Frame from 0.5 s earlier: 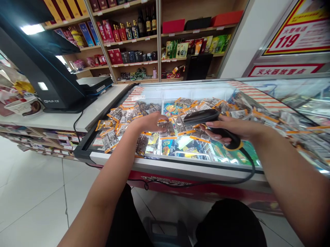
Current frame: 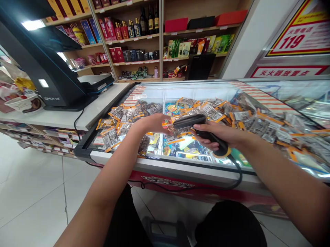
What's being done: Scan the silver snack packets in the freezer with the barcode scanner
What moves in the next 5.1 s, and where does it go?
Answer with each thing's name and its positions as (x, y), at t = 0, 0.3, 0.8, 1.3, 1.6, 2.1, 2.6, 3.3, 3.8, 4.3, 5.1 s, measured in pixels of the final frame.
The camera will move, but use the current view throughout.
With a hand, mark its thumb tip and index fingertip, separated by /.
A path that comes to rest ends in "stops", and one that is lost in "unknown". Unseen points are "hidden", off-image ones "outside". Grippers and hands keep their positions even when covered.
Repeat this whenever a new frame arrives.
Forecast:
black barcode scanner: (201, 130) (200, 129) (220, 109) (226, 105) (197, 96) (188, 107) (183, 113) (185, 109) (197, 102) (195, 104) (184, 113)
silver snack packet: (173, 129) (174, 129) (188, 121) (173, 124) (173, 124) (173, 124) hidden hidden hidden hidden hidden
silver snack packet: hidden hidden hidden hidden hidden (151, 109) (152, 108) (157, 110) (172, 121) hidden hidden
left hand: (171, 135)/(171, 123) (171, 137)/(171, 124) (178, 130)/(184, 117) (176, 117)/(173, 106) (156, 115)/(150, 112) (145, 113)/(143, 107) (151, 113)/(147, 108) (158, 112)/(155, 109) (180, 129)/(172, 120) (139, 118)/(138, 113) (159, 110)/(161, 102)
right hand: (190, 126)/(201, 135) (189, 126)/(197, 134) (209, 100)/(212, 109) (218, 100)/(216, 107) (189, 93)/(191, 98) (180, 100)/(183, 106) (175, 106)/(177, 113) (178, 99)/(180, 107) (191, 90)/(190, 98) (192, 94)/(190, 100) (174, 106)/(182, 114)

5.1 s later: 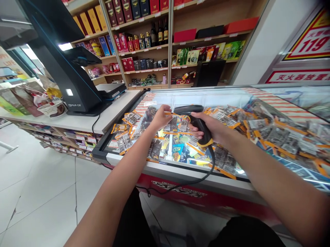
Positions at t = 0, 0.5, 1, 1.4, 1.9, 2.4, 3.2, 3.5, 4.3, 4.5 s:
black barcode scanner: (196, 121) (203, 111) (207, 110) (197, 119) (197, 118) (198, 117) (202, 115) (202, 114) (199, 119) (200, 117)
silver snack packet: (175, 123) (180, 123) (188, 116) (173, 112) (174, 112) (173, 112) hidden hidden hidden hidden
silver snack packet: hidden hidden hidden hidden hidden hidden (156, 149) (164, 114) (172, 119) (171, 124)
left hand: (170, 117)/(171, 109) (179, 114)/(178, 98) (186, 119)/(182, 116) (174, 112)/(169, 115) (176, 113)/(173, 115) (176, 112)/(170, 114) (157, 146)/(159, 137) (167, 117)/(165, 110) (171, 115)/(164, 107) (164, 125)/(160, 120)
right hand: (185, 113)/(194, 122) (188, 110)/(195, 112) (190, 109)/(199, 109) (185, 116)/(193, 121) (185, 116)/(195, 124) (186, 116)/(195, 120) (191, 113)/(198, 115) (191, 114)/(197, 115) (186, 118)/(196, 120) (189, 116)/(197, 118)

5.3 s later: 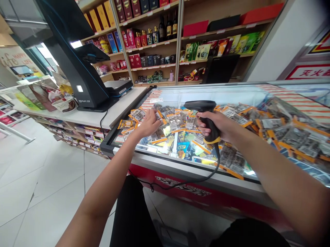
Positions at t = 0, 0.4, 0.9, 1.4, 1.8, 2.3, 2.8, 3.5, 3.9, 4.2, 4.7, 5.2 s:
black barcode scanner: (205, 117) (204, 117) (202, 119) (202, 120) (204, 118) (201, 124) (199, 125) (199, 125) (213, 111) (207, 116) (202, 121) (191, 126)
silver snack packet: (159, 119) (176, 114) (176, 114) (176, 116) hidden hidden hidden hidden hidden hidden hidden hidden
silver snack packet: hidden hidden hidden hidden hidden (162, 122) (163, 118) (164, 118) (186, 117) hidden hidden hidden
silver snack packet: hidden hidden hidden hidden hidden hidden hidden hidden hidden hidden (149, 126) (160, 118)
left hand: (158, 119)/(158, 117) (171, 110)/(169, 106) (173, 113)/(171, 110) (175, 114)/(171, 111) (162, 128)/(154, 125) (163, 129)/(158, 116) (166, 122)/(160, 113) (165, 122)/(160, 114) (187, 117)/(180, 105) (158, 129)/(151, 121) (149, 127)/(145, 116) (162, 118)/(160, 109)
right hand: (193, 116)/(202, 119) (191, 115)/(202, 123) (190, 116)/(202, 126) (190, 117)/(201, 125) (191, 116)/(201, 120) (187, 124)/(198, 128) (187, 126)/(195, 130) (188, 125)/(197, 131) (203, 109)/(204, 112) (196, 116)/(200, 117) (191, 121)/(194, 121) (180, 123)/(186, 129)

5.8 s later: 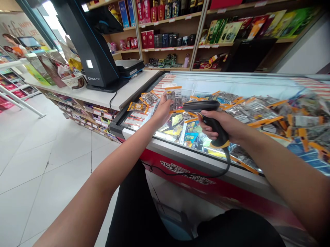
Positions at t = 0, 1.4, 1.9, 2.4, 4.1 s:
black barcode scanner: (209, 119) (212, 116) (220, 110) (218, 110) (212, 114)
silver snack packet: (175, 99) (184, 127) stops
silver snack packet: hidden (163, 92) (172, 95) (181, 98) hidden
silver snack packet: hidden hidden (151, 98) (151, 98) (171, 93)
left hand: (174, 101)/(174, 90) (162, 93)/(167, 92) unknown
right hand: (195, 112)/(202, 121) (199, 109)/(207, 120) (208, 103)/(207, 114) (211, 102)/(207, 112) (201, 108)/(205, 119)

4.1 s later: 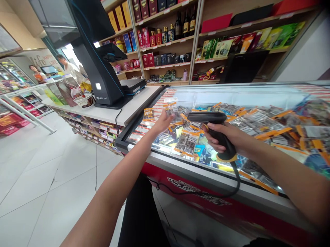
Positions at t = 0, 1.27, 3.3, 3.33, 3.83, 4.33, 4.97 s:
black barcode scanner: (214, 130) (225, 124) (201, 138) (201, 138) (201, 138) (175, 127) (138, 122)
silver snack packet: (148, 114) (175, 109) hidden hidden hidden hidden hidden
left hand: (174, 113)/(172, 110) (171, 111)/(174, 105) (180, 130)/(154, 98) (181, 131)/(156, 99) (179, 133)/(176, 124) (180, 126)/(176, 131) (141, 118)/(142, 124)
right hand: (203, 124)/(209, 134) (219, 115)/(213, 126) unknown

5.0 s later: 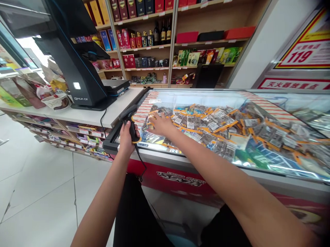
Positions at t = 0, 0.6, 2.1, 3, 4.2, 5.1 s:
black barcode scanner: (130, 122) (132, 122) (140, 124) (153, 136) (118, 124) (147, 128)
silver snack packet: hidden hidden (244, 141) hidden (152, 126) hidden
left hand: (131, 119)/(132, 124) (134, 121)/(133, 125) (135, 127)/(141, 126) (148, 133)/(156, 135) (114, 116)/(126, 122) (143, 121)/(154, 127)
right hand: (146, 130)/(149, 120) (179, 133)/(178, 124) (227, 140)/(231, 133) unknown

